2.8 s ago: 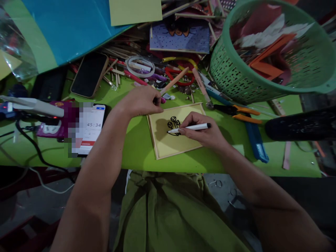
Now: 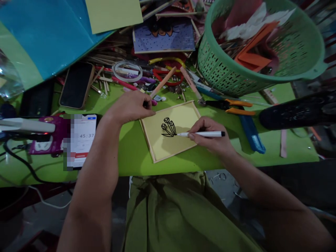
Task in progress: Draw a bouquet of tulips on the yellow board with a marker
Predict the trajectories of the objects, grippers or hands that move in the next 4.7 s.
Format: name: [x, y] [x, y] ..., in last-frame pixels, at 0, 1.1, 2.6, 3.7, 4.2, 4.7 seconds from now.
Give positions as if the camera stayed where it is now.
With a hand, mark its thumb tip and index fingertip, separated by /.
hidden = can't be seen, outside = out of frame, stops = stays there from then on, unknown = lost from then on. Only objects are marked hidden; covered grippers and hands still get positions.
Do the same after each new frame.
white marker with black end: [201, 134] [199, 135] [206, 128] stops
right hand: [186, 137]/[193, 136] [184, 137]/[192, 137] [191, 128]/[198, 128] stops

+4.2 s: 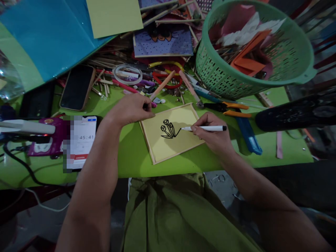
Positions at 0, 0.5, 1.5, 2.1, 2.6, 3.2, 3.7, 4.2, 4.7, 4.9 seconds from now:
white marker with black end: [204, 128] [204, 129] [201, 130] [199, 133] [201, 131] [198, 133] [203, 130] [196, 136] stops
right hand: [189, 128]/[197, 129] [190, 128]/[196, 130] [186, 131]/[194, 131] [184, 134]/[191, 134] [184, 132]/[192, 132] [182, 133]/[191, 134] [187, 131]/[192, 131] [179, 139]/[188, 138] stops

